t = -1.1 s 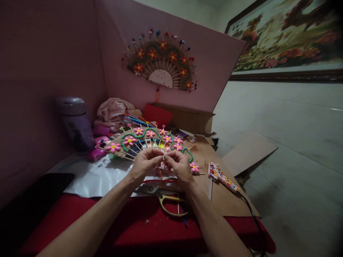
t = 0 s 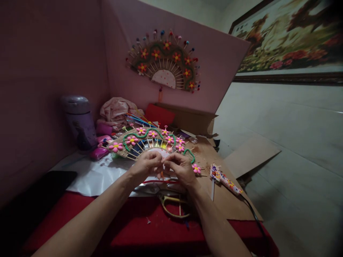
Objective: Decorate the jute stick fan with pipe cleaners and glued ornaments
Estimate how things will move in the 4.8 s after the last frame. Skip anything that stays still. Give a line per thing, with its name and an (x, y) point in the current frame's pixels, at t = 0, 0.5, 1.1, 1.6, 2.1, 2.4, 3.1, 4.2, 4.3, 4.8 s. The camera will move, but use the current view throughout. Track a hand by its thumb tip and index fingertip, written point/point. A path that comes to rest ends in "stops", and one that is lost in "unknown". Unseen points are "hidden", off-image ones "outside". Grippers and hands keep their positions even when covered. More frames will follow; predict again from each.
left hand: (166, 157)/(161, 164) (164, 153)/(162, 162) (169, 161)/(163, 166) (165, 153)/(162, 161) (168, 158)/(161, 164) (165, 154)/(161, 160) (165, 163)/(168, 153) (163, 168)/(166, 152) stops
right hand: (164, 162)/(165, 164) (163, 161)/(165, 164) (164, 163)/(163, 166) (164, 157)/(164, 162) (162, 160)/(165, 163) (166, 157)/(167, 161) (198, 148)/(194, 148) (192, 150)/(190, 148) stops

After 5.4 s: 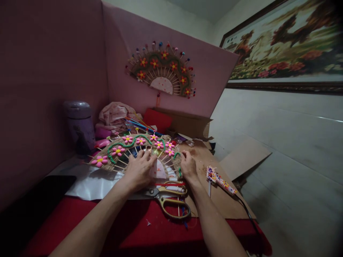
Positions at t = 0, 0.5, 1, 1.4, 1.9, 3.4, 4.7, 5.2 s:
left hand: (154, 175)/(158, 156) (153, 169)/(155, 161) (153, 171)/(156, 161) (151, 168)/(156, 160) (158, 163)/(164, 162) (148, 151)/(152, 151) (159, 164)/(160, 169) (158, 163)/(161, 167)
right hand: (183, 154)/(180, 153) (182, 153)/(181, 152) (157, 180)/(158, 179) (167, 181)/(164, 181) (178, 161)/(172, 159) (179, 169)/(170, 164) (159, 130)/(158, 131) (155, 129)/(153, 129)

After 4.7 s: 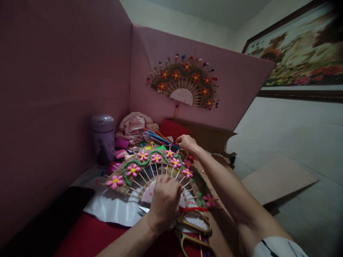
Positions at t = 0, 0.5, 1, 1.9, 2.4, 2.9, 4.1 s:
light blue pipe cleaner: hidden hidden hidden hidden hidden (162, 137) (170, 138)
left hand: (180, 188)/(180, 194) (179, 187)/(182, 193) (180, 188)/(180, 195) (179, 188)/(179, 194) (180, 187)/(180, 194) (180, 188)/(180, 196) (166, 145)/(165, 148)
right hand: (178, 144)/(175, 143) (173, 141)/(171, 141) (169, 146)/(170, 144) (176, 144)/(173, 144) (171, 143)/(170, 142) (177, 142)/(176, 143) (183, 139)/(179, 138)

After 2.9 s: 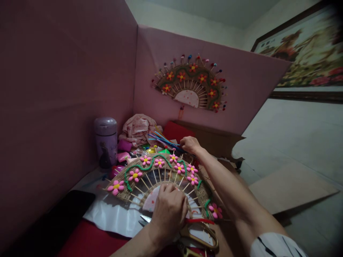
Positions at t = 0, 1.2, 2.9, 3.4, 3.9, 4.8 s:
light blue pipe cleaner: (166, 140) (174, 142) (200, 132) (222, 153) (201, 184) outside
left hand: (184, 197)/(184, 206) (170, 150)/(169, 153) (178, 132)/(179, 132) (194, 170)/(197, 170) (177, 173)/(183, 174) (176, 187)/(178, 190)
right hand: (182, 146)/(180, 146) (188, 143)/(183, 142) (228, 138)/(220, 135) (257, 161)/(248, 156) unknown

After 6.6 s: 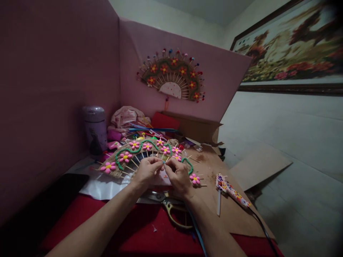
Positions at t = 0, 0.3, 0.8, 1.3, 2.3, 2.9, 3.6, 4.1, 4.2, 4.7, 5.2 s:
light blue pipe cleaner: (192, 217) (194, 218) (194, 218) (193, 220) (194, 218) (190, 217) (188, 219) (192, 218) (191, 218) (183, 212) (189, 208)
left hand: (165, 162)/(163, 166) (163, 162)/(166, 163) (160, 165)/(162, 168) (161, 164)/(165, 165) (161, 163)/(164, 166) (162, 159)/(163, 160) (165, 159)/(162, 163) (161, 163)/(163, 166) (161, 163)/(161, 165) (160, 157)/(163, 157) (159, 157)/(162, 157)

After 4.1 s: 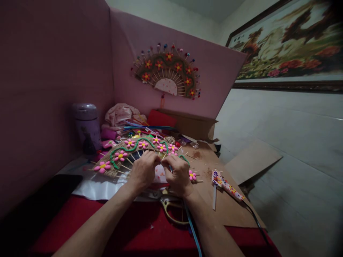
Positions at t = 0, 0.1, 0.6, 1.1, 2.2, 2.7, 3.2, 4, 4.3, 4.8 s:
light blue pipe cleaner: (188, 214) (187, 214) (179, 209) (186, 205) (185, 208) (183, 208) (183, 206) (182, 206) (160, 162) (159, 160)
left hand: (157, 161)/(159, 164) (157, 161)/(158, 163) (156, 155)/(159, 155) (155, 156)/(159, 155) (159, 161)/(160, 161) (163, 158)/(159, 163) (163, 159)/(161, 161) (161, 158)/(158, 160) (157, 164)/(158, 167) (160, 159)/(157, 162)

